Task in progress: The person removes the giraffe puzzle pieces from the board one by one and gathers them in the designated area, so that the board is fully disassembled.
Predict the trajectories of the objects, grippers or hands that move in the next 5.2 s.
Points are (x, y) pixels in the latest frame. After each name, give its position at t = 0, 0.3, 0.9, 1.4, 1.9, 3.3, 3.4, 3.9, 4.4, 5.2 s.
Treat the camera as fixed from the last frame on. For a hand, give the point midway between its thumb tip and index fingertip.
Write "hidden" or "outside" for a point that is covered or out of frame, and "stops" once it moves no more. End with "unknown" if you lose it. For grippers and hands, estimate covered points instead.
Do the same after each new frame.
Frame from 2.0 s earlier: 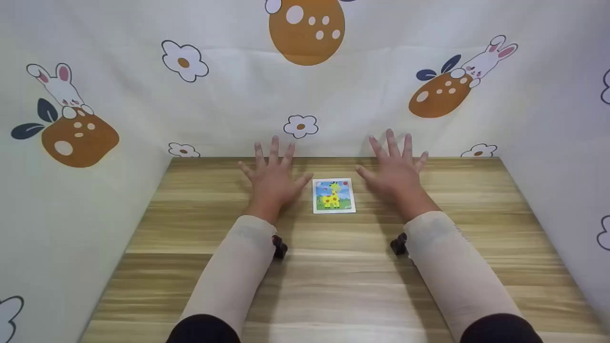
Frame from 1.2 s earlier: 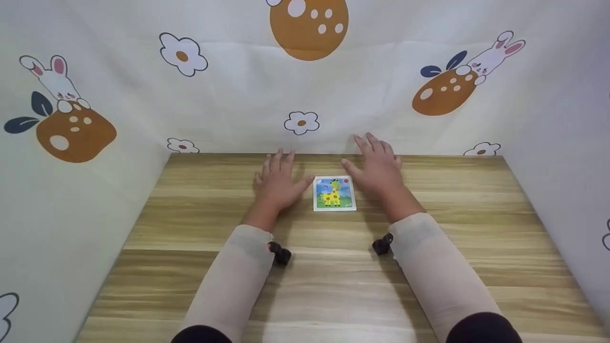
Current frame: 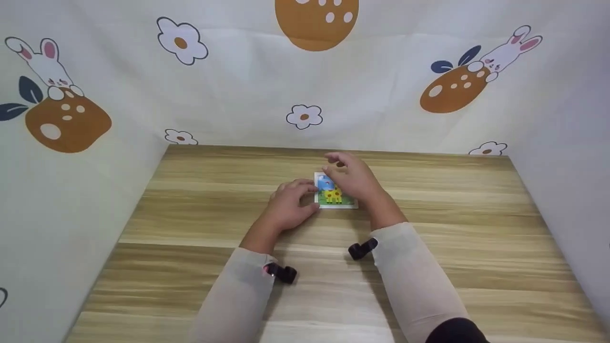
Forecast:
blue sky puzzle piece with white corner: (323, 180) (323, 180) (324, 182) (324, 183) (324, 182) (326, 180) (332, 176) (361, 168) (368, 172) (366, 175)
right hand: (319, 165) (320, 175) (318, 186) (318, 189) (318, 189) (327, 178) (331, 176) (360, 170) stops

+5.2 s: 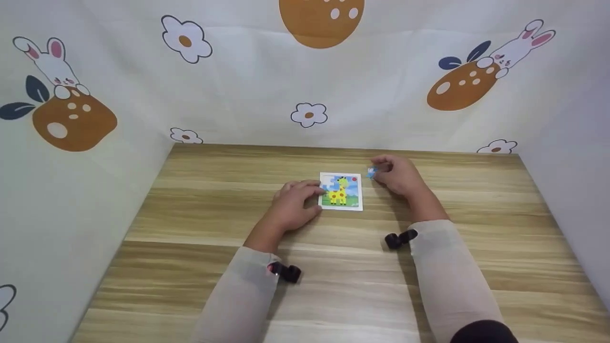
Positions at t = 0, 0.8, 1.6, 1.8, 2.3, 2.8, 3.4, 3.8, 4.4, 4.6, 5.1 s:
giraffe head puzzle piece: (341, 181) (341, 181) (341, 183) (340, 183) (340, 182) (341, 180) (357, 169) (383, 167) (391, 173) stops
right hand: (369, 171) (335, 172) (329, 188) (329, 188) (332, 185) (335, 183) (356, 173) (382, 170) (389, 174) stops

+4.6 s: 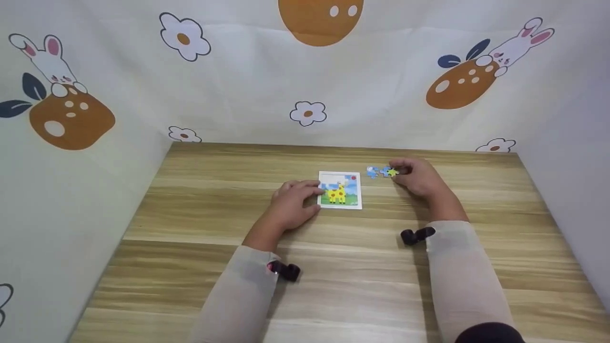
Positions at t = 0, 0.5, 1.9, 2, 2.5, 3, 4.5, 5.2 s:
blue sky puzzle piece with red dot: (352, 179) (352, 179) (352, 182) (352, 182) (351, 181) (351, 179) (408, 172) (407, 173)
right hand: (388, 173) (385, 172) (342, 191) (342, 191) (345, 186) (346, 182) (406, 173) (404, 174)

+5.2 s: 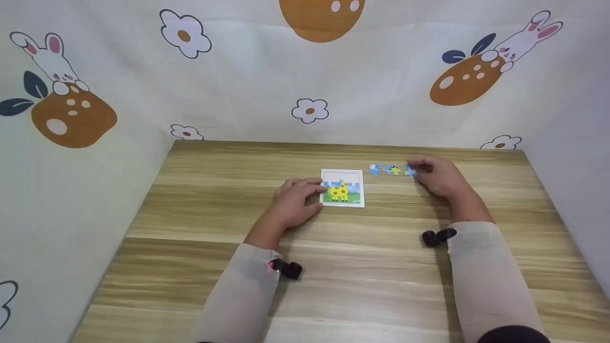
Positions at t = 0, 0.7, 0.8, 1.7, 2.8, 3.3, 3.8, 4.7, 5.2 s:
blue puzzle piece with yellow and green edge: (330, 187) (330, 187) (330, 187) (330, 187) (331, 187) (331, 186) (330, 186) (372, 178) (379, 182)
right hand: (408, 172) (396, 166) (389, 166) (327, 178) (326, 193) (326, 190) (326, 184) (372, 171) (378, 173)

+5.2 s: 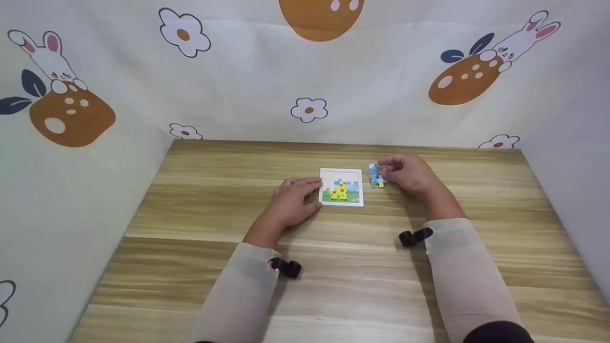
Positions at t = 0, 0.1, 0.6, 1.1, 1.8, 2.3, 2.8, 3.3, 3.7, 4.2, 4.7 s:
yellow giraffe body puzzle piece: (341, 188) (341, 188) (341, 188) (341, 188) (341, 188) (341, 187) (340, 187) (340, 185) (340, 185) (362, 177) (390, 179)
right hand: (377, 173) (377, 173) (375, 174) (356, 174) (335, 187) (335, 190) (336, 191) (337, 189) (338, 187) (362, 177) (392, 181)

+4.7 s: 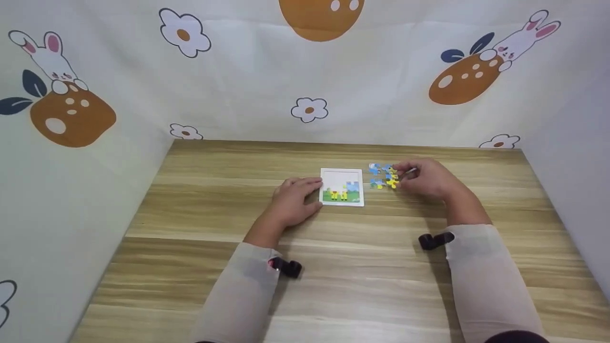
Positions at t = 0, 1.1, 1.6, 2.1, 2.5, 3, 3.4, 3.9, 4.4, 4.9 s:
right hand: (392, 181) (392, 184) (373, 180) (351, 180) (348, 190) (346, 191) (349, 184) (350, 181) (351, 184) (347, 189)

